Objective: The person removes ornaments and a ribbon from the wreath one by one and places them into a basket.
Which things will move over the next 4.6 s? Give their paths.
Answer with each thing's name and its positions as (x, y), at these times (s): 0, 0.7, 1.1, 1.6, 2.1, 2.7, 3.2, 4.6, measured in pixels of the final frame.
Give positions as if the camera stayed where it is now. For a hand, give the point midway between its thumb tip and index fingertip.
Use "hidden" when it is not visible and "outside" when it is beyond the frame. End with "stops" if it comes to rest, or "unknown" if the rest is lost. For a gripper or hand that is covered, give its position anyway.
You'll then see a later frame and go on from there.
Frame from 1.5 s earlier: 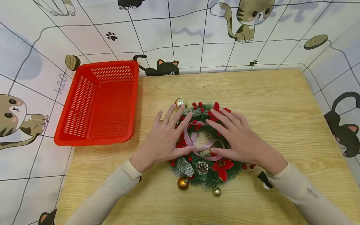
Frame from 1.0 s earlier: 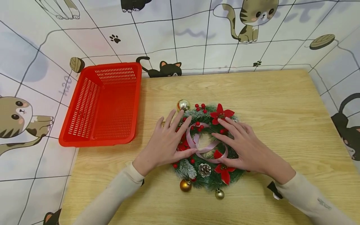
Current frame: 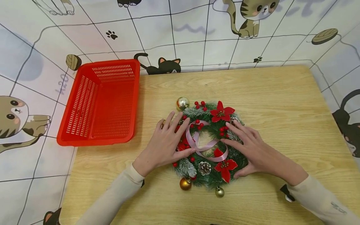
green Christmas wreath: (208, 145) (207, 141) (208, 139) (209, 133) (209, 129) (210, 126) (210, 125) (213, 118)
small pale gold ball ornament: (219, 192) (216, 189) (211, 186) (206, 179) (202, 172) (200, 168) (200, 167) (200, 158)
orange-gold ball ornament: (185, 183) (182, 178) (179, 171) (178, 161) hidden hidden hidden (177, 135)
red polka-dot ball ornament: hidden hidden hidden (166, 120) (169, 113) (171, 109) (172, 108) (177, 98)
left hand: (194, 135) (195, 134) (195, 132) (192, 129) (194, 131) (195, 143) (199, 152) (203, 160)
right hand: (229, 160) (229, 158) (226, 155) (226, 150) (225, 146) (225, 144) (226, 142) (226, 135)

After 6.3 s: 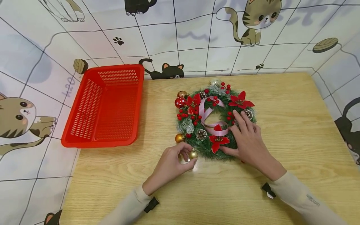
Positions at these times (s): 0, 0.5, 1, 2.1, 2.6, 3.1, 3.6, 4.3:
small pale gold ball ornament: (193, 154) (188, 143) (179, 135) (122, 118) (123, 120) (129, 126) (131, 129) hidden
left hand: (196, 157) (191, 145) (182, 137) (125, 119) (125, 122) (132, 128) (133, 131) (134, 127)

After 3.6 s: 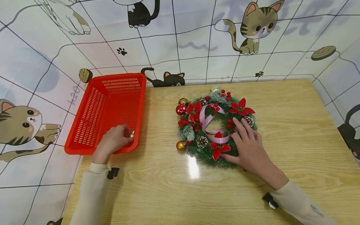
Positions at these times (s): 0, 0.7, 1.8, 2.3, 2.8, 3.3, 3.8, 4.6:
left hand: (134, 137) (136, 134) (142, 120) (159, 127) (175, 138) (180, 143) (183, 146) (184, 147)

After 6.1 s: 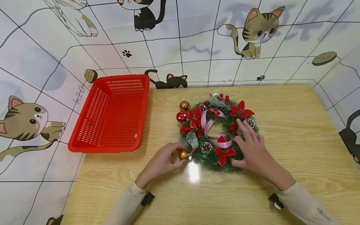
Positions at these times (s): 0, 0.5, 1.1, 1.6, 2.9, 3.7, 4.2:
green Christmas wreath: (219, 133) (221, 133) (222, 134) (224, 135) (223, 139) stops
orange-gold ball ornament: (183, 154) (185, 155) (185, 156) (183, 154) (170, 146) (166, 143) (155, 138)
red polka-dot ball ornament: (182, 117) (183, 120) (184, 124) (186, 128) (186, 138) stops
left hand: (188, 156) (190, 158) (190, 158) (189, 157) (174, 148) (169, 145) (158, 140)
right hand: (235, 151) (239, 151) (242, 150) (246, 150) (250, 150) (249, 141) (249, 141)

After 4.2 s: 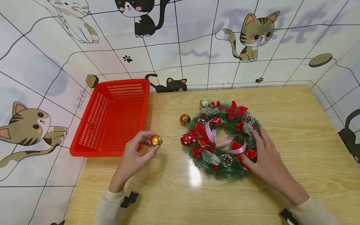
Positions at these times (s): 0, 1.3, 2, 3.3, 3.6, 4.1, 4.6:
orange-gold ball ornament: (156, 141) (143, 135) (133, 137) (128, 139) stops
red polka-dot ball ornament: (186, 140) (187, 146) (187, 148) (188, 150) (188, 151) (189, 153) (190, 158)
left hand: (159, 143) (146, 137) (137, 138) (130, 141) stops

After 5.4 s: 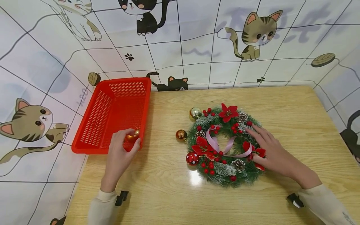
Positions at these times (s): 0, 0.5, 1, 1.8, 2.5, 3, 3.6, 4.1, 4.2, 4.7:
orange-gold ball ornament: (130, 136) (133, 139) (136, 143) stops
left hand: (140, 137) (155, 139) (174, 146) (188, 153) (195, 161) stops

